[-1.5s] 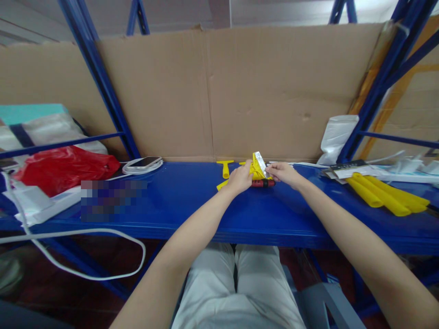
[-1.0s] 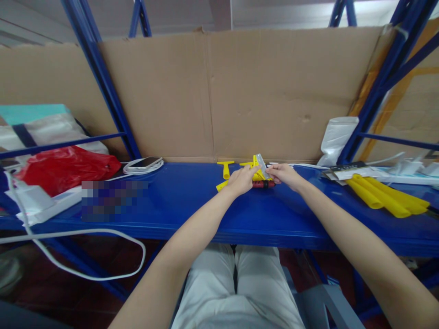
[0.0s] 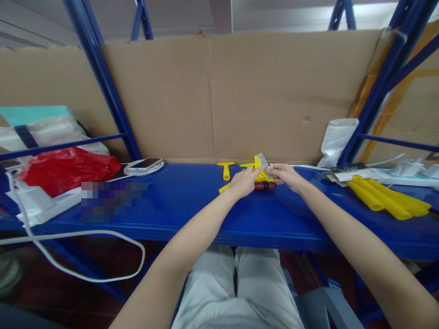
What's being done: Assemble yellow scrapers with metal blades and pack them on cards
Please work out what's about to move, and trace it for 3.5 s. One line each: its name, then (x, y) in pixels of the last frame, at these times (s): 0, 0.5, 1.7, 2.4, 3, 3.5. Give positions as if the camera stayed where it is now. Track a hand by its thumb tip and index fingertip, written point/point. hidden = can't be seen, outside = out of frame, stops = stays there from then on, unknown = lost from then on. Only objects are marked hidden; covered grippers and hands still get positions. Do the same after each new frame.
yellow blade clamp plate: hidden hidden hidden (271, 176) (279, 164) (275, 161)
right hand: (262, 169)/(269, 172) (264, 172)/(270, 174) (261, 162)/(266, 166) (273, 175)/(274, 180) (281, 162)/(282, 165) (275, 157)/(275, 158)

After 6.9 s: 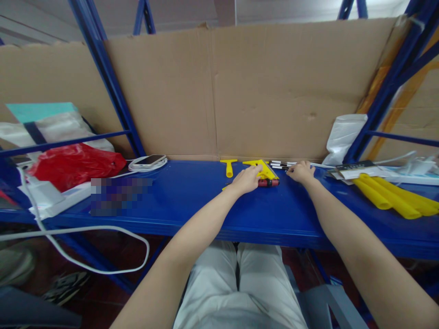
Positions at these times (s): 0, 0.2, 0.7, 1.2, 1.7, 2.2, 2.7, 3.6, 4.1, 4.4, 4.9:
left hand: (258, 177)/(262, 173) (258, 178)/(262, 174) (258, 178)/(262, 174) (258, 178)/(263, 174) (261, 179)/(267, 174) (261, 179)/(266, 174) (255, 174)/(258, 162) stops
right hand: (288, 172)/(287, 173) (287, 172)/(288, 173) (289, 173)/(287, 173) (289, 169)/(287, 171) (264, 164)/(265, 167) (264, 165)/(266, 162) (262, 165)/(264, 168) (292, 166)/(288, 167) (290, 169)/(285, 168) (286, 170)/(284, 171) (283, 170)/(280, 171)

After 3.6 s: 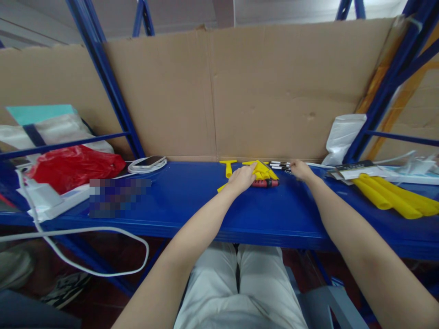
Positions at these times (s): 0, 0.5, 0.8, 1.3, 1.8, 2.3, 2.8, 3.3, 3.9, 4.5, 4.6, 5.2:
yellow scraper handle: (250, 173) (250, 173) (249, 172) (249, 172) (249, 170) (242, 182) (243, 183) (243, 182) (241, 182) stops
yellow blade clamp plate: (263, 169) (264, 168) (264, 168) (264, 168) (261, 163) (250, 160) (253, 161) (253, 160) (245, 160) hidden hidden hidden
small dark screw: hidden hidden hidden hidden hidden (278, 170) (261, 167) (261, 166) hidden hidden hidden hidden
red and black screwdriver: (263, 184) (263, 184) (263, 184) (263, 184) (263, 184) (263, 184) (263, 184) (263, 184) (261, 183) (282, 159) (283, 155) (284, 155)
left hand: (252, 174)/(255, 161) (252, 173)/(256, 160) (252, 174)/(256, 161) (253, 174)/(257, 161) (251, 169)/(255, 157) (252, 169)/(252, 167) (256, 170)/(256, 169) (257, 170)/(257, 168) (249, 169)/(249, 167) stops
right hand: (292, 166)/(288, 168) (290, 170)/(285, 169) (286, 171)/(284, 171) (282, 171)/(280, 171) (280, 173)/(276, 174) (280, 173)/(276, 175) (259, 166)/(264, 162) (259, 164)/(263, 162) (263, 188)/(265, 185) (289, 144)/(292, 150) (294, 142)/(297, 147) (297, 142)/(299, 146)

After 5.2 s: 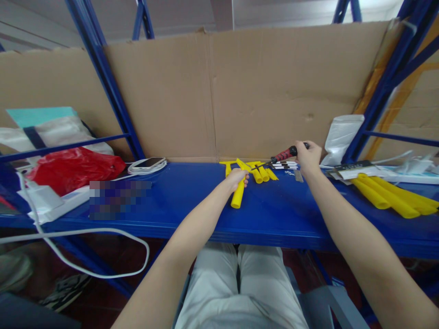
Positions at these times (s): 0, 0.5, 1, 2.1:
right hand: (296, 143)/(298, 147) (297, 139)/(297, 144) (291, 136)/(294, 138) (291, 136)/(291, 141)

